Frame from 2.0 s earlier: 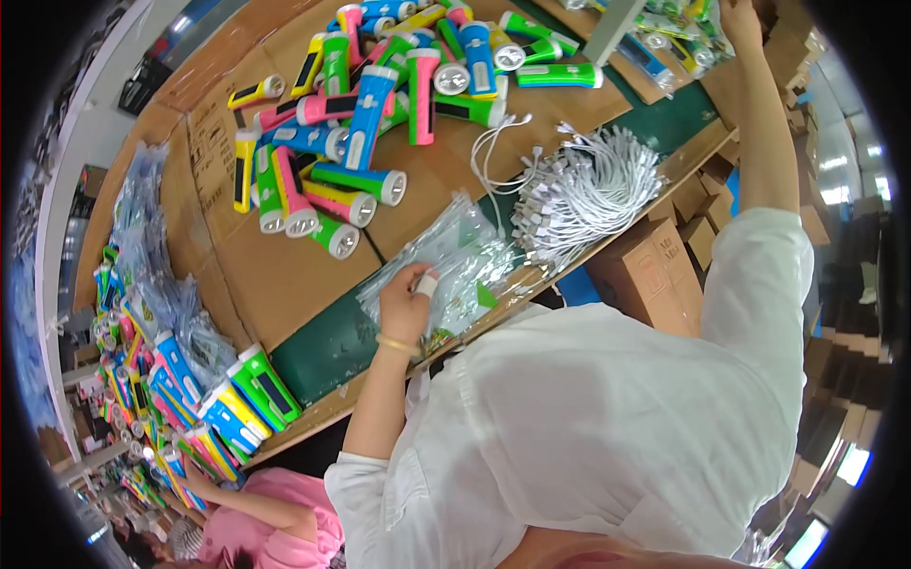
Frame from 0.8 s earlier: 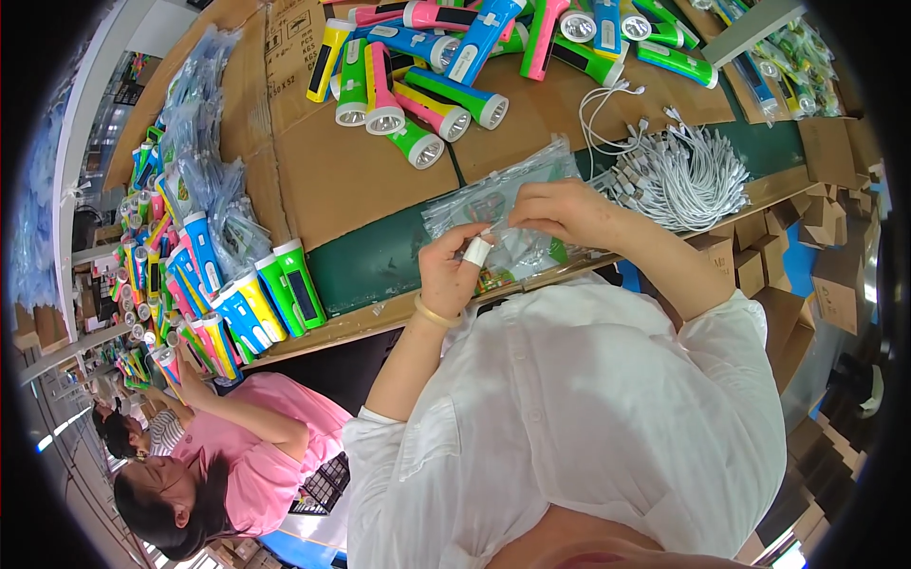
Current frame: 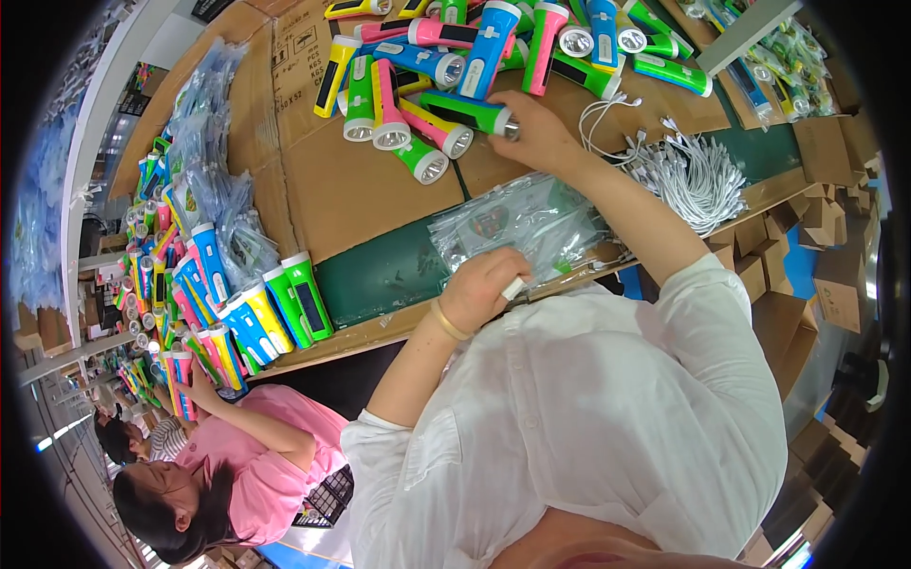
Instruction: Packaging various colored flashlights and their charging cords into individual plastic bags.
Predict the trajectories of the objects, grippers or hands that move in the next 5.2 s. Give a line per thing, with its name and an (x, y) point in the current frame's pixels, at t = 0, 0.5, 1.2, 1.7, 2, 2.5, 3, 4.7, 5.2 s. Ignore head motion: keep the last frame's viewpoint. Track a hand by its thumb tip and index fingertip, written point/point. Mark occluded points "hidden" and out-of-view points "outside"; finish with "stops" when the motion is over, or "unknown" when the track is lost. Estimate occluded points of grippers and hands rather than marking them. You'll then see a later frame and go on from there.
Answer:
green and blue flashlight: (467, 112) (559, 214) (533, 253) (549, 231) (545, 228) (542, 231) (524, 245) hidden hidden
white charging cord: (589, 119) (589, 119) (589, 119) (594, 119) (627, 95) (563, 207) (513, 222) hidden hidden
left hand: (510, 282)/(524, 273) (501, 264)/(507, 255) (517, 266)/(517, 256) (510, 262)/(505, 253) (508, 258)/(501, 249) (505, 262)/(499, 256) (487, 262)/(479, 254) (498, 277)/(505, 270) (501, 247)/(503, 248)
right hand: (496, 138)/(493, 101) (589, 224)/(548, 173) (550, 247)/(534, 235) (619, 123)/(626, 119) (666, 114)/(668, 137) (582, 161)/(599, 182) (555, 226)/(563, 221) (767, 25)/(771, 6) (535, 249)/(522, 232)

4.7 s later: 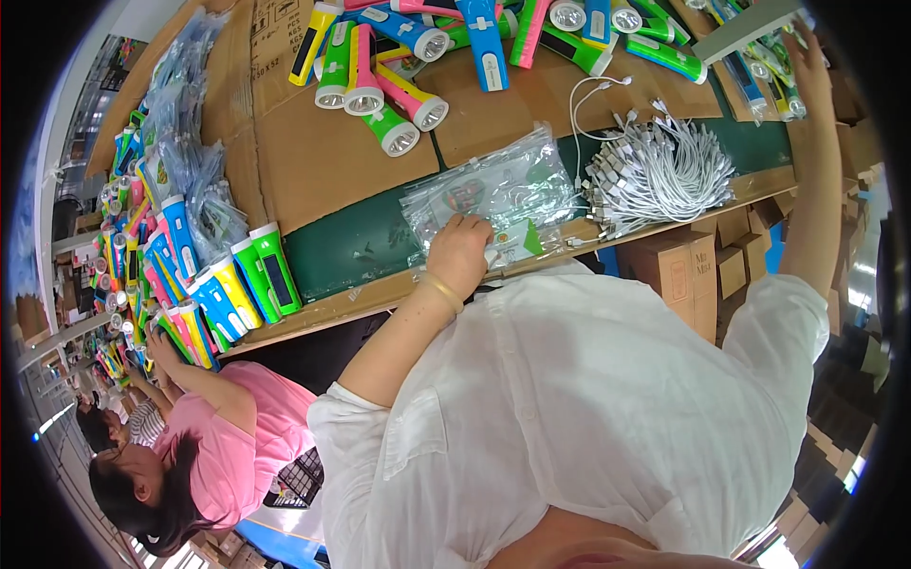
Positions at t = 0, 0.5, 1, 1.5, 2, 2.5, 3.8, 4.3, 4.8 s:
blue and pink flashlight: (485, 41) (485, 41) (485, 41) (485, 41) (485, 41) (485, 41) (492, 39) (498, 174) (506, 240)
clear plastic bag: (501, 206) (492, 219) (501, 197) (505, 195) (493, 211) (505, 233) (515, 219) (516, 233) (513, 248)
left hand: (477, 249)/(485, 242) (482, 218)/(484, 219) (471, 218)/(465, 197) (447, 212)/(448, 196) (451, 208)/(445, 195) (466, 220)/(466, 204) (471, 283)/(494, 278) (473, 264)/(484, 253) (484, 253)/(494, 245)

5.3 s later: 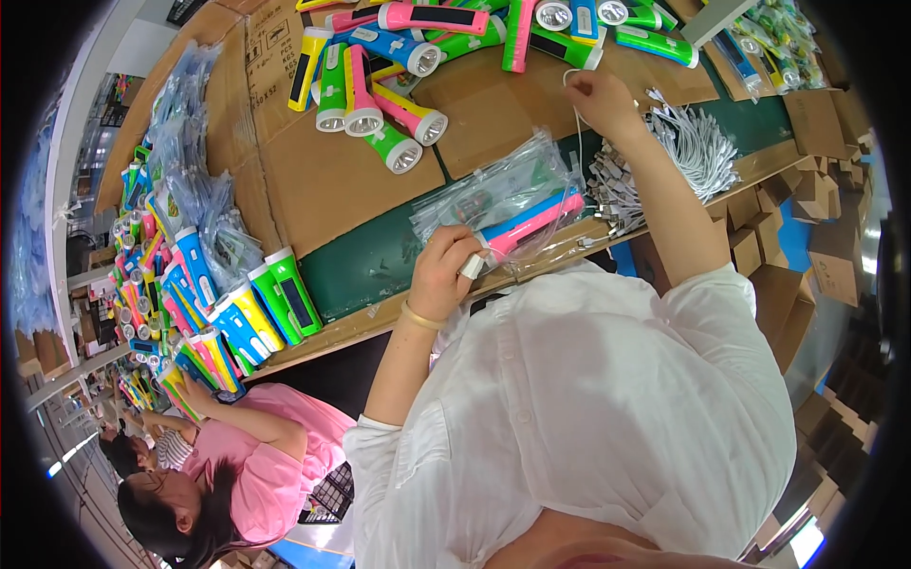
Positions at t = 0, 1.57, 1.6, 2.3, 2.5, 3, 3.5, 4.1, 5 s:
blue and pink flashlight: (528, 222) (504, 236) (502, 236) (503, 235) (509, 220) hidden hidden hidden hidden
clear plastic bag: (531, 230) (512, 240) (510, 239) (494, 244) (501, 230) hidden hidden hidden hidden
clear plastic bag: hidden hidden hidden hidden hidden (514, 201) (511, 218) (501, 217) (502, 216)
white charging cord: (576, 114) (480, 221) (480, 220) hidden hidden hidden hidden hidden hidden
left hand: (480, 257)/(476, 247) (468, 242)/(462, 234) (470, 242)/(465, 234) (451, 250)/(449, 243) (436, 243)/(431, 238) (475, 190)/(468, 177) (489, 198)/(480, 183) (450, 226)/(448, 220) (445, 247)/(449, 236)
right hand: (562, 88)/(573, 93) (523, 224)/(529, 214) (520, 226)/(526, 216) (528, 222)/(530, 212) (551, 192)/(554, 180) outside (507, 187)/(496, 173) (516, 187)/(515, 181) (536, 197)/(530, 187)

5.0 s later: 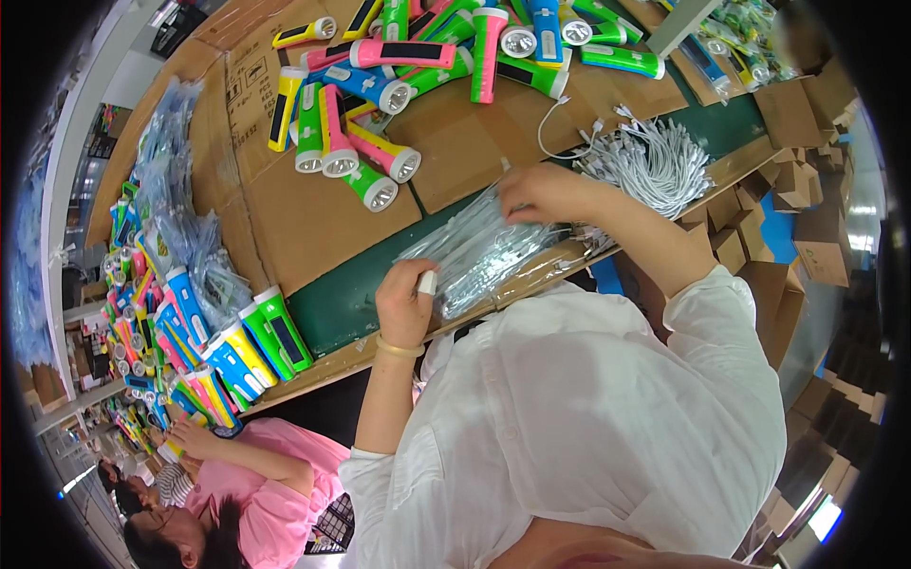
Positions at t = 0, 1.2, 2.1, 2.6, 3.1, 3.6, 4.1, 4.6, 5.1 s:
green and blue flashlight: (622, 61) (497, 239) (506, 247) (499, 246) (498, 247) (495, 251) (485, 260) (489, 252) (497, 261)
clear plastic bag: (481, 245) (488, 268) (507, 252) (502, 252) (501, 252) (499, 254) (489, 266) stops
white charging cord: (542, 131) (542, 131) (559, 106) (526, 162) (542, 198) (506, 221) (496, 250) hidden hidden
left hand: (427, 278)/(431, 268) (473, 284)/(481, 275) (467, 282)/(461, 274) (458, 281)/(452, 274) (461, 282)/(454, 279) (455, 279)/(443, 268) (440, 283)/(436, 274) (448, 287)/(445, 278) (430, 289)/(430, 284)
right hand: (514, 224)/(507, 215) (517, 258)/(481, 223) (527, 147)/(535, 139) (555, 149)/(568, 168) (560, 169)/(582, 184) (537, 215)/(558, 212) (528, 259)/(541, 249) (473, 289)/(456, 268) (536, 229)/(537, 218)

